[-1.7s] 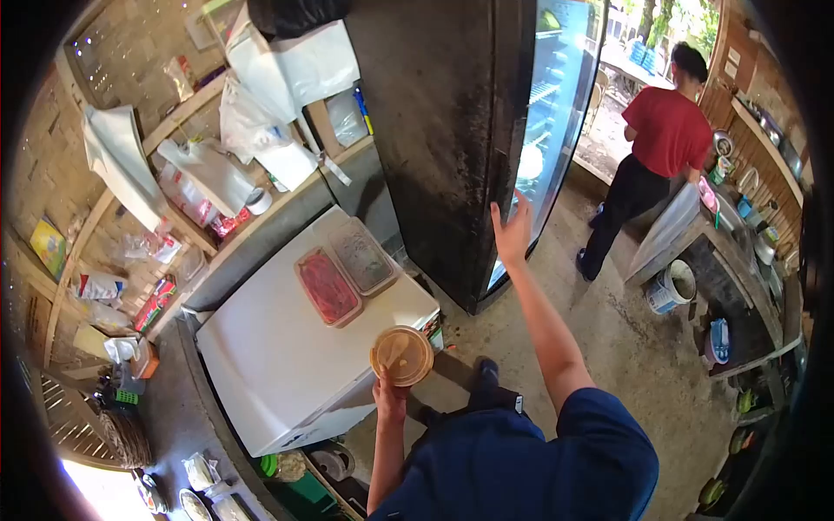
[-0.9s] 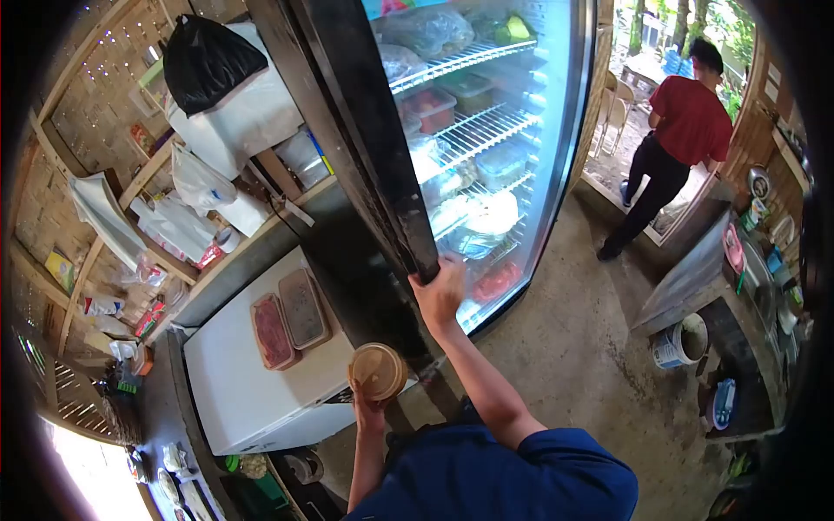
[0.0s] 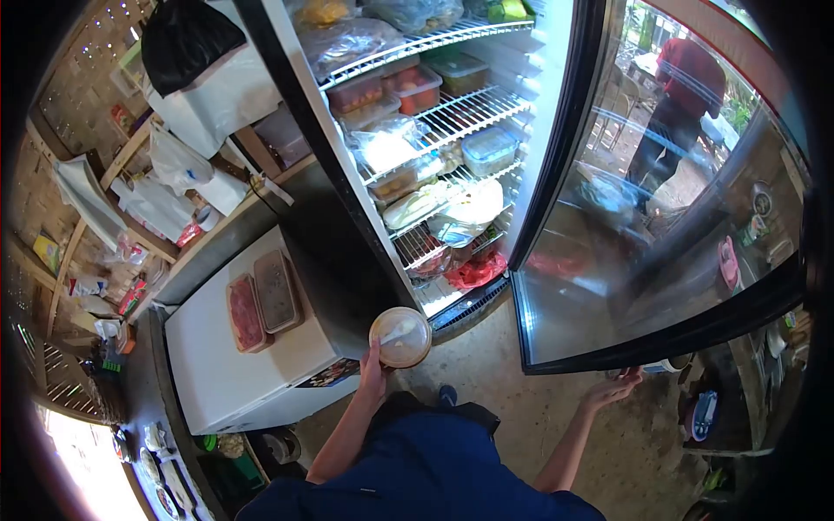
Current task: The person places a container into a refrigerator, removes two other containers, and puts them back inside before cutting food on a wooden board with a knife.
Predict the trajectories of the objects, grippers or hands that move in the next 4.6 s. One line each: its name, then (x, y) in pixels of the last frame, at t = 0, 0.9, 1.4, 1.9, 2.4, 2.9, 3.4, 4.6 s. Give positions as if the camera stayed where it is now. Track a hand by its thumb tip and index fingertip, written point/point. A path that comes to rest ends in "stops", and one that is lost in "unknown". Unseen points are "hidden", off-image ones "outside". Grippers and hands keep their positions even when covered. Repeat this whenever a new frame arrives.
round lidded tub of orange food: (400, 337) (480, 239) (487, 112) (456, 64) (463, 68) (459, 60) stops
black-framed glass refrigerator door: (652, 215) (653, 130) stops
left hand: (373, 337)/(387, 338) (453, 238)/(456, 231) (498, 134)/(454, 103) (459, 77)/(434, 64) (464, 67)/(423, 71) (500, 140)/(470, 115) (296, 325)/(298, 325) (283, 320)/(290, 322)
right hand: (636, 373)/(642, 358) (498, 261)/(534, 227) (487, 149)/(512, 99) (462, 82)/(468, 56) (461, 74)/(472, 50) (508, 90)/(516, 69) (366, 296)/(357, 296) (312, 292)/(321, 286)

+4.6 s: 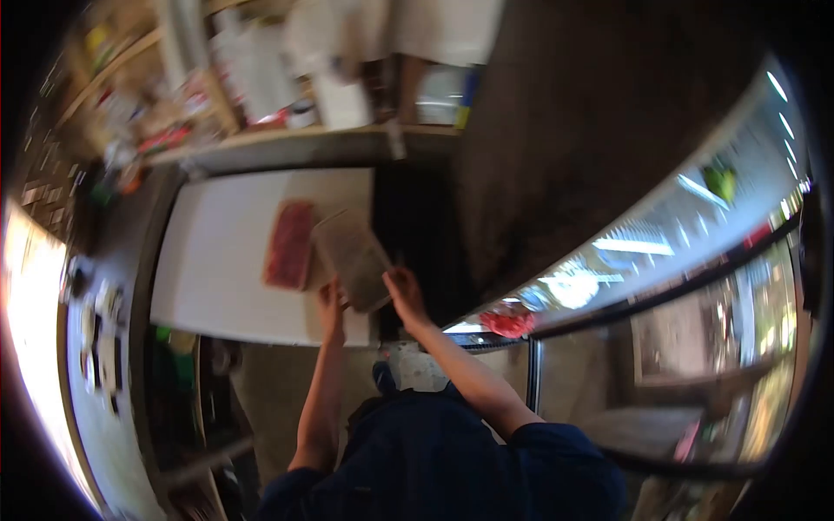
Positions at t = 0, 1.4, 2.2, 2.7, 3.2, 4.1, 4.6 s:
rectangular container of dark green food: (353, 259) (653, 219) (652, 235) stops
rectangular container of red food: (289, 244) (289, 244) (289, 244) (293, 247) (327, 276) (622, 326) (665, 212)
left hand: (332, 281)/(333, 281) (640, 220)/(616, 211) (351, 310)/(347, 305) (276, 275)/(270, 279) (302, 307)/(304, 307) (583, 304)/(574, 285) (652, 205)/(622, 182)
right hand: (385, 275)/(393, 269) (691, 227)/(680, 228) (487, 316)/(484, 304) (315, 284)/(323, 282) (362, 287)/(368, 289) (668, 356)/(651, 331) (710, 220)/(688, 223)

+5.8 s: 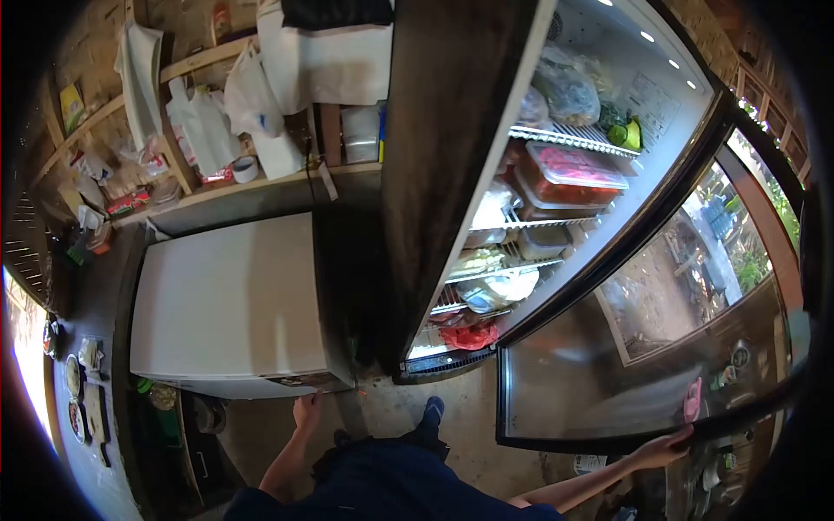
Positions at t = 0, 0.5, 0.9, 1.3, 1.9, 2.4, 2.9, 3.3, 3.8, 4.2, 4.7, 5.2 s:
black-framed glass refrigerator door: (652, 319) (627, 318) (493, 299) hidden hidden hidden hidden hidden hidden hidden hidden hidden
left hand: (323, 391)/(316, 402) (277, 396)/(289, 408) (257, 437)/(267, 440) (284, 465)/(293, 474) (286, 503)/(306, 508) (243, 508)/(259, 505) (230, 498)/(244, 496) (159, 507)/(165, 506) (82, 438)/(76, 438) (89, 438)/(91, 445) (102, 435)/(94, 439) (109, 439)/(95, 439)
right hand: (688, 430)/(685, 440) (544, 373)/(601, 386) (470, 269)/(510, 276) (399, 271)/(456, 266) (191, 295)/(185, 283) (104, 315)/(98, 304) (96, 338)/(88, 328) (80, 375)/(73, 366) (85, 388)/(80, 378) (90, 379)/(89, 376) (100, 361)/(99, 361) (108, 355)/(103, 350)

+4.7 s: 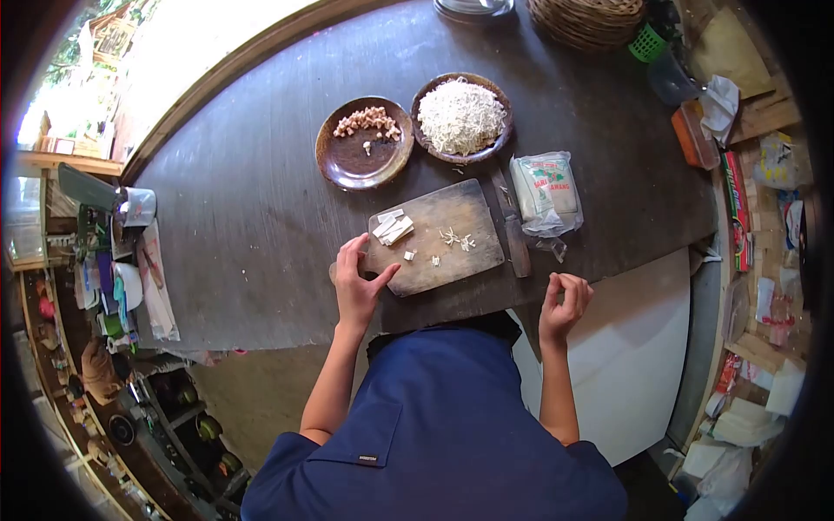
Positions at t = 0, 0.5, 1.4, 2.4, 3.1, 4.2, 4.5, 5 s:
wooden cutting board with handle: (435, 237) (439, 245) (438, 245) (438, 251) (440, 255) (440, 245) stops
kitchen knife: (511, 221) (511, 221) (511, 221) (511, 221) (509, 220) (479, 296) (477, 298) (481, 280)
small white food strip: hidden hidden hidden hidden hidden (398, 230) (380, 232) (414, 246)
left hand: (397, 268)/(367, 236) (404, 303)/(371, 247) (416, 303)/(367, 249) (428, 313)/(375, 263) (406, 289)/(377, 258) (393, 228)/(390, 222) (376, 238)/(373, 232) (412, 256)/(409, 249)
right hand: (553, 272)/(555, 273) (566, 285)/(575, 278) (560, 272)/(569, 266) (520, 280)/(536, 268) (508, 246)/(526, 224) (493, 313)/(502, 303) (489, 312)/(498, 303) (492, 297)/(499, 292)

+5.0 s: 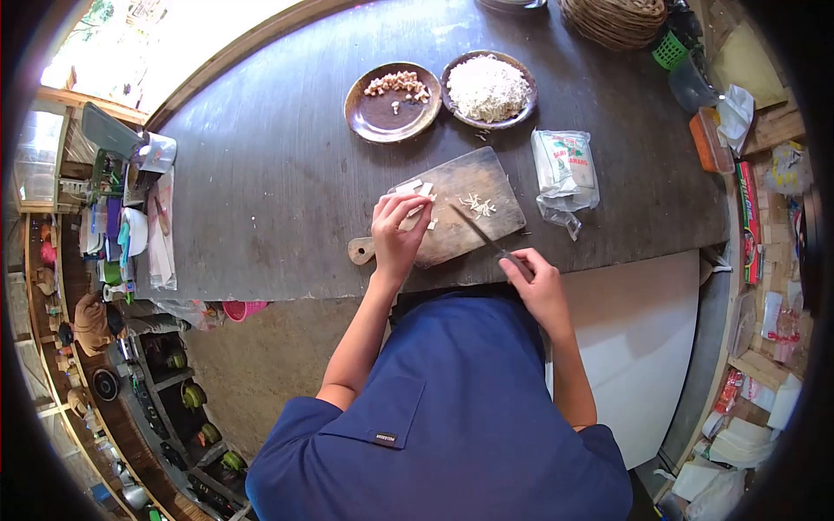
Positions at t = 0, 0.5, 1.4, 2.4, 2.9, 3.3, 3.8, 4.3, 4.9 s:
small white food strip: (431, 198) (441, 198) (473, 221) stops
left hand: (428, 208)/(426, 200) (435, 208)/(434, 201) (466, 238)/(475, 223) stops
right hand: (504, 260)/(512, 260) (511, 268)/(515, 272) (515, 284)/(511, 248) (505, 289)/(496, 251) (504, 285)/(493, 247) (510, 295)/(502, 257) (507, 289)/(496, 252) (508, 294)/(499, 257) (504, 289)/(494, 251)

